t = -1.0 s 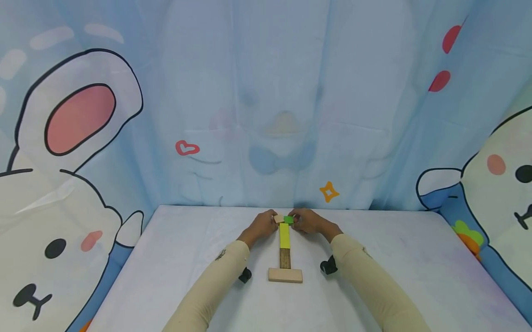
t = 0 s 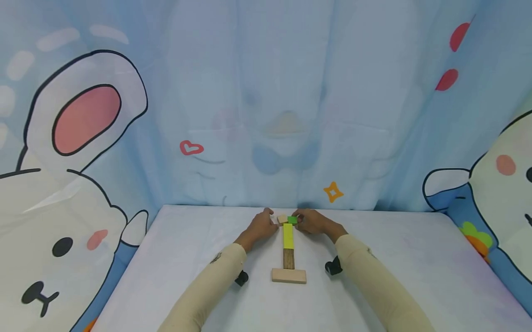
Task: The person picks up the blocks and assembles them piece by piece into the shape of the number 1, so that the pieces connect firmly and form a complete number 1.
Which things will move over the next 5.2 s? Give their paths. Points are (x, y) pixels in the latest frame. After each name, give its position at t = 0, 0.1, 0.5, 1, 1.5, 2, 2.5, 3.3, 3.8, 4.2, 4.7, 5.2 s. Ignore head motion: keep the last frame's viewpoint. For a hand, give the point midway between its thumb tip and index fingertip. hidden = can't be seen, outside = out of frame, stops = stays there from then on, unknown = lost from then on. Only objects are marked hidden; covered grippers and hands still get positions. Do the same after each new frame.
left hand: (290, 218) (289, 216) (284, 216) (282, 222) (270, 226) (263, 234) (262, 241) stops

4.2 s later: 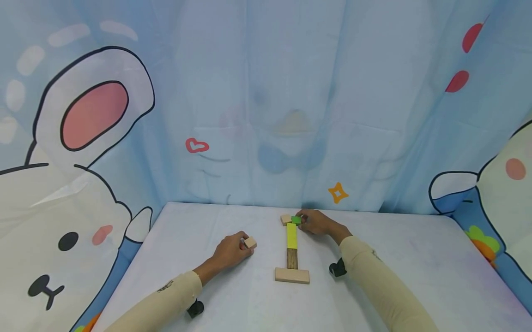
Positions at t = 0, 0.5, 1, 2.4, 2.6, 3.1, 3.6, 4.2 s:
small natural wood cube: (250, 243) (250, 243) (250, 240) (258, 235) (259, 233) (261, 229) (265, 227) (267, 224)
left hand: (266, 242) (266, 242) (266, 240) (273, 234) (274, 233) (276, 229) (279, 227) (282, 224)

